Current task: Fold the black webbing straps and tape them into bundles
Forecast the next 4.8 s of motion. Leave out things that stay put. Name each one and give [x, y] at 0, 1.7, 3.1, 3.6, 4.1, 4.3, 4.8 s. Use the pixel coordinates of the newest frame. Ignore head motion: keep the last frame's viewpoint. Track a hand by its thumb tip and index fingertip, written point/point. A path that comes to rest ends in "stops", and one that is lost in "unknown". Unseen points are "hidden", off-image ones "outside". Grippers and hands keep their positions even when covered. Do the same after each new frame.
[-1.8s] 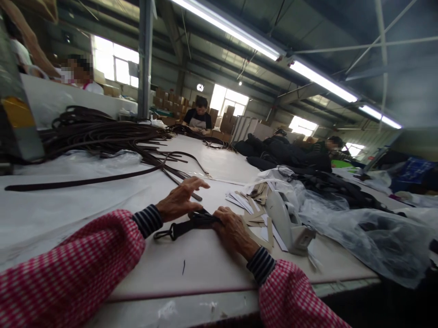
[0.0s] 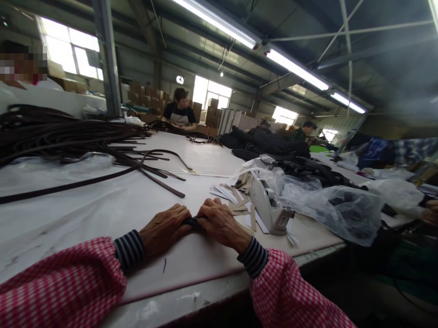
black webbing strap: [193, 222] [201, 227] [196, 219] [216, 213] [212, 215] [210, 215] [209, 219]
white paper strip: hidden hidden hidden [288, 235] [289, 232] [289, 227] [295, 203]
left hand: [194, 225]/[189, 226] [201, 229]/[198, 227] [190, 221]/[193, 219] [223, 207]/[215, 217] [220, 207]/[213, 218] [218, 207]/[213, 217] [222, 208]/[218, 218]
right hand: [199, 221]/[199, 222] [207, 229]/[207, 229] [292, 230]/[291, 234] [289, 225]/[290, 222] [282, 214]/[282, 217] [287, 208]/[283, 211] [306, 191]/[300, 196]

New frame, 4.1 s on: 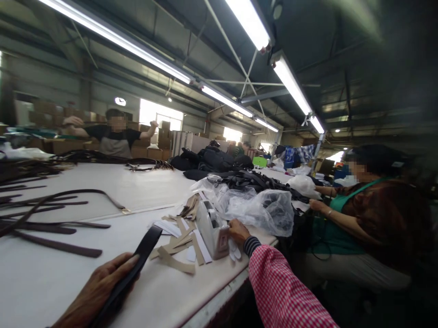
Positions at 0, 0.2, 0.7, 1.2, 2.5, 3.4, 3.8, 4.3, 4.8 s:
black webbing strap: [133, 269] [131, 270] [126, 278] [118, 285] [132, 282] [133, 284] [132, 285] [134, 287] [135, 291]
white paper strip: [234, 248] [233, 243] [231, 218] [156, 253] [146, 264] [147, 268] [145, 271] [148, 281] [147, 282]
left hand: [143, 255]/[139, 271] [142, 255]/[139, 271] [144, 255]/[144, 270] [136, 253]/[146, 261] [144, 274]/[145, 275] [142, 282]/[150, 261] [140, 283]/[150, 266] [140, 286]/[147, 272] [140, 286]/[141, 276]
right hand: [227, 231]/[228, 234] [230, 223]/[228, 228] [237, 204]/[235, 209] [162, 254]/[155, 251] [143, 270]/[153, 257] [144, 269]/[148, 264] [139, 269]/[144, 267] [145, 270]/[146, 273] [149, 258]/[148, 265]

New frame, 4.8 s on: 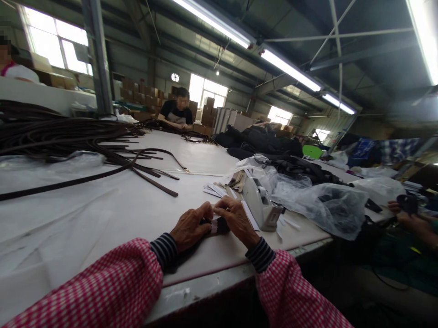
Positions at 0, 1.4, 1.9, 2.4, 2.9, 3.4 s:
white paper strip: [214, 225] [219, 232] [221, 223] hidden hidden hidden
left hand: [209, 226]/[210, 219] [202, 231]/[202, 230] [205, 229]/[203, 228] [204, 229]/[204, 229] [209, 227]/[209, 224] [208, 226]/[207, 232]
right hand: [215, 209]/[215, 213] [225, 213]/[220, 210] [233, 215]/[229, 210] [210, 221]/[207, 229] [213, 214]/[212, 218] [211, 220]/[213, 228]

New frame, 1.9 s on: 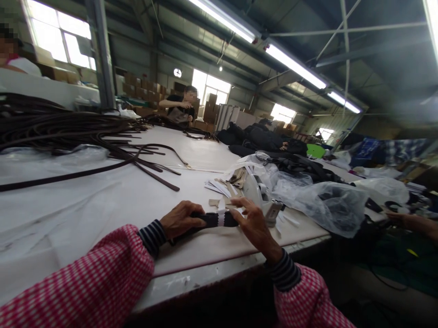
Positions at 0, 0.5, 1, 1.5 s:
right hand: [232, 210]/[229, 205] [210, 215]/[207, 222] [213, 208]/[212, 212] [211, 214]/[213, 221]

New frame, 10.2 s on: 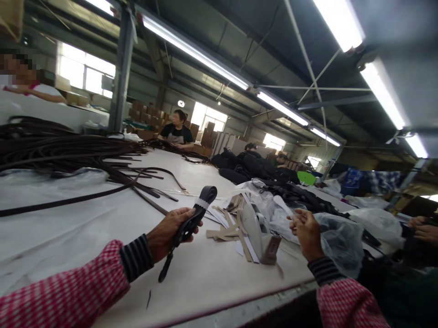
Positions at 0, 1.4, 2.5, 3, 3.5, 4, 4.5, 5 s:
black webbing strap: [192, 221] [200, 225] [204, 245] [201, 248] [198, 246] [192, 244] [195, 246] [190, 243]
white paper strip: [201, 204] [210, 222] hidden hidden hidden hidden hidden hidden
white paper strip: [285, 207] [215, 234] [210, 239] [207, 243] [203, 243] [198, 246] [200, 243] [195, 243]
left hand: [201, 209]/[199, 219] [201, 223]/[202, 224] [202, 243]/[204, 236] [200, 248]/[202, 240] [196, 244]/[194, 249] [194, 245]/[193, 245] [194, 248]/[194, 247] [190, 246]/[194, 229]
right hand: [290, 215]/[294, 211] [222, 236]/[218, 239] [206, 250]/[205, 252] [201, 250]/[201, 251] [198, 251]/[196, 237] [199, 234]/[199, 244] [201, 227]/[206, 238] [197, 225]/[196, 235]

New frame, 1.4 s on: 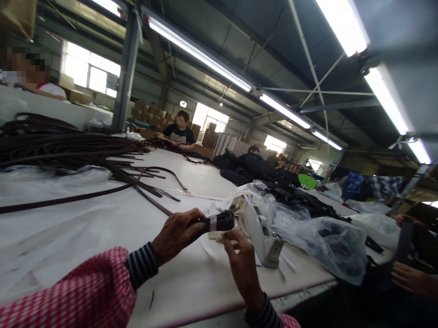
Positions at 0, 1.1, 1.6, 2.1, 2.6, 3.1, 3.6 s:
black webbing strap: [203, 226] [207, 247] [204, 250] [200, 247] [194, 245] [197, 247] [192, 244]
white paper strip: [218, 236] [213, 241] [209, 245] [205, 244] [200, 247] [202, 244] [198, 245]
left hand: [204, 224]/[205, 225] [205, 244]/[206, 237] [203, 250]/[205, 241] [198, 246]/[197, 250] [196, 246]/[195, 246] [196, 249]/[196, 248] [192, 248]/[196, 230]
right hand: [224, 238]/[220, 240] [209, 251]/[208, 254] [204, 252]/[204, 253] [200, 252]/[198, 238] [201, 235]/[201, 246] [203, 228]/[209, 240] [199, 226]/[198, 236]

